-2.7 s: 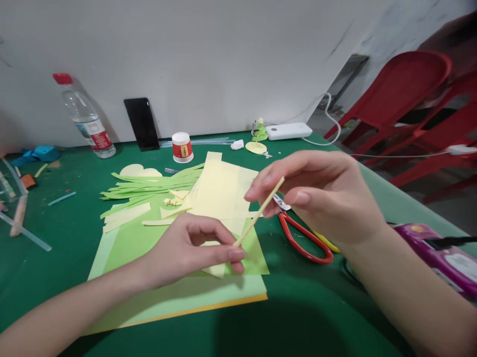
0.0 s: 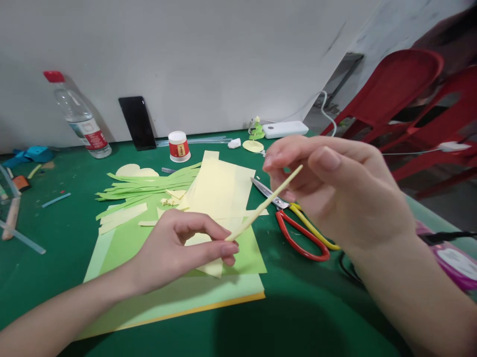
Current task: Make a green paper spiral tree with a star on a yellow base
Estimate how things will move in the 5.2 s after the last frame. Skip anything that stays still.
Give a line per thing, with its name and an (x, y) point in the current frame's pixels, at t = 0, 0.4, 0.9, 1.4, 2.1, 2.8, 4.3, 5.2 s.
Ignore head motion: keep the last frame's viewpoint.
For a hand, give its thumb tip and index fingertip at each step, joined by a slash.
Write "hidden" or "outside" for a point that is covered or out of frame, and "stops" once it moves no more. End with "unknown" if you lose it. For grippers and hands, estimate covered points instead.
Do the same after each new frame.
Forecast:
rolled yellow paper stick: (262, 206) (262, 210) (262, 203) (262, 197) (264, 200) (256, 201) (267, 200) (242, 207)
left hand: (237, 247)/(231, 261) (236, 251)/(233, 264) (238, 246)/(231, 259) (234, 236)/(239, 263) (231, 233)/(248, 235) (244, 254)/(235, 219) (217, 224)/(237, 235) (230, 226)/(235, 226)
right hand: (304, 154)/(283, 167) (301, 174)/(296, 171) (295, 158)/(298, 166) (296, 151)/(298, 163) (303, 149)/(309, 171) (295, 159)/(294, 178) (306, 160)/(303, 169) (267, 177)/(265, 189)

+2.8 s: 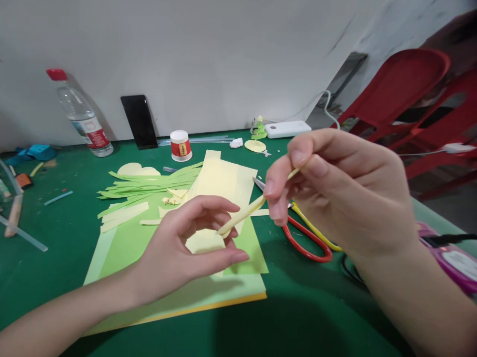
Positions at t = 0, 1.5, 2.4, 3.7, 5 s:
rolled yellow paper stick: (261, 200) (272, 200) (246, 206) (241, 252) (243, 220)
left hand: (248, 254)/(239, 218) (221, 223)/(241, 235) (233, 225)/(238, 226) (237, 268)/(248, 303) (235, 243)/(247, 254)
right hand: (302, 158)/(301, 178) (314, 159)/(311, 168) (272, 176)/(270, 188) (272, 208)/(273, 225) (241, 216)/(247, 224)

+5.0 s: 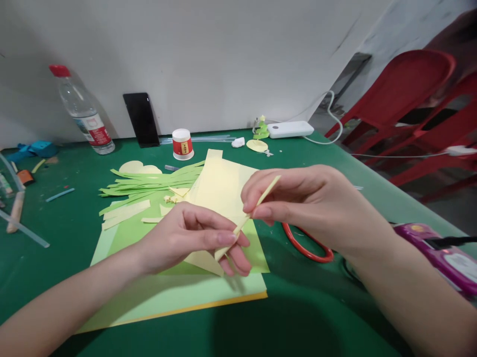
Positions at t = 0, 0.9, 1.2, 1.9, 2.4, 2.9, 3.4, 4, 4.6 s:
rolled yellow paper stick: (247, 217) (250, 207) (251, 209) (251, 204) (238, 226) (238, 229) (238, 233) (238, 240) (187, 197)
left hand: (240, 240)/(251, 251) (240, 235)/(247, 244) (240, 238)/(249, 254) (245, 250)/(250, 262) (251, 267)/(256, 263) (255, 270)/(249, 261) (253, 263)/(257, 264) (255, 271)/(260, 268) (221, 204)/(230, 208)
right hand: (246, 214)/(252, 222) (245, 209)/(251, 218) (246, 205)/(250, 215) (246, 204)/(251, 219) (229, 217)/(232, 228) (228, 221)/(237, 234) (229, 225)/(237, 238) (228, 229)/(232, 240) (237, 205)/(232, 228)

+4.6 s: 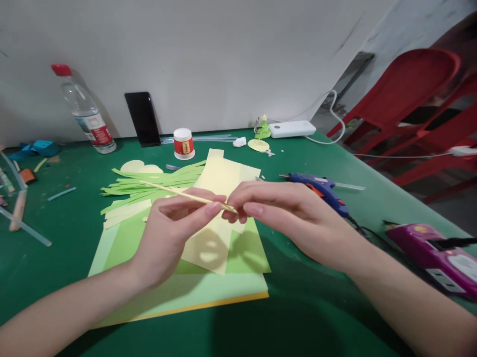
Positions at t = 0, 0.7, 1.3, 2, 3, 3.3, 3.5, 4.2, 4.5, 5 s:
rolled yellow paper stick: (189, 196) (188, 202) (189, 208) (193, 211) (198, 250) (192, 234) (190, 228) (193, 221) (198, 222) (213, 247)
left hand: (223, 203)/(233, 207) (219, 206)/(223, 204) (222, 214)/(226, 204) (224, 216)/(229, 210) (230, 235)/(257, 236) (230, 228)/(235, 231) (225, 222)/(231, 229) (225, 218)/(230, 222) (224, 219)/(229, 221) (236, 241)/(241, 242)
right hand: (240, 205)/(234, 228) (231, 208)/(230, 223) (227, 220)/(229, 222) (240, 200)/(234, 216) (236, 214)/(242, 226) (240, 210)/(242, 223) (236, 211)/(238, 223) (232, 225)/(235, 200) (228, 217)/(234, 195) (243, 243)/(247, 222)

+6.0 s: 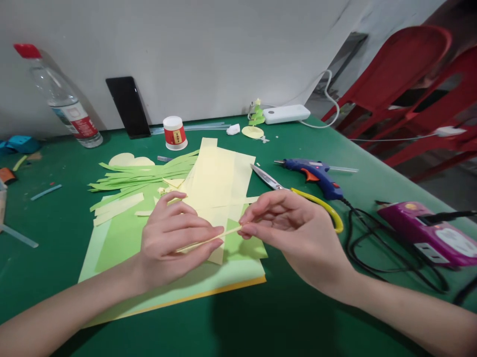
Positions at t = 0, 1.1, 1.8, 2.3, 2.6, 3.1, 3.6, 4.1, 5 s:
rolled yellow paper stick: (210, 239) (209, 245) (219, 242) (223, 241) (224, 239) (223, 237) (223, 238) (223, 242) (226, 245)
left hand: (219, 234)/(221, 239) (223, 228)/(230, 240) (223, 243)/(225, 255) (224, 246)/(227, 251) (224, 246)/(227, 250) (224, 241)/(229, 245) (223, 242)/(226, 244) (225, 245)/(224, 251) (225, 248)/(227, 253)
right hand: (240, 237)/(253, 216) (230, 241)/(239, 220) (222, 244)/(229, 230) (224, 235)/(228, 227) (225, 239)/(230, 226) (226, 238)/(226, 241) (225, 235)/(226, 242) (224, 241)/(229, 243) (275, 191)/(273, 192)

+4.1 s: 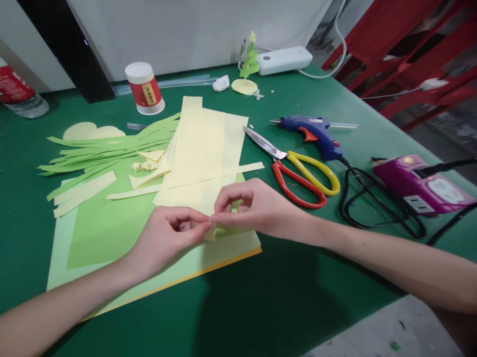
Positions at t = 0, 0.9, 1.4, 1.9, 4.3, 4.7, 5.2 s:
rolled yellow paper stick: (212, 222) (216, 224) (213, 217) (206, 207) stops
blue hot glue gun: (315, 132) (315, 132) (302, 143) (288, 156) (279, 171) (285, 170) hidden
left hand: (215, 225)/(214, 230) (215, 229)/(217, 232) (211, 221)/(216, 226) (204, 216)/(209, 217) stops
right hand: (213, 222)/(219, 223) (271, 155)/(267, 157) unknown

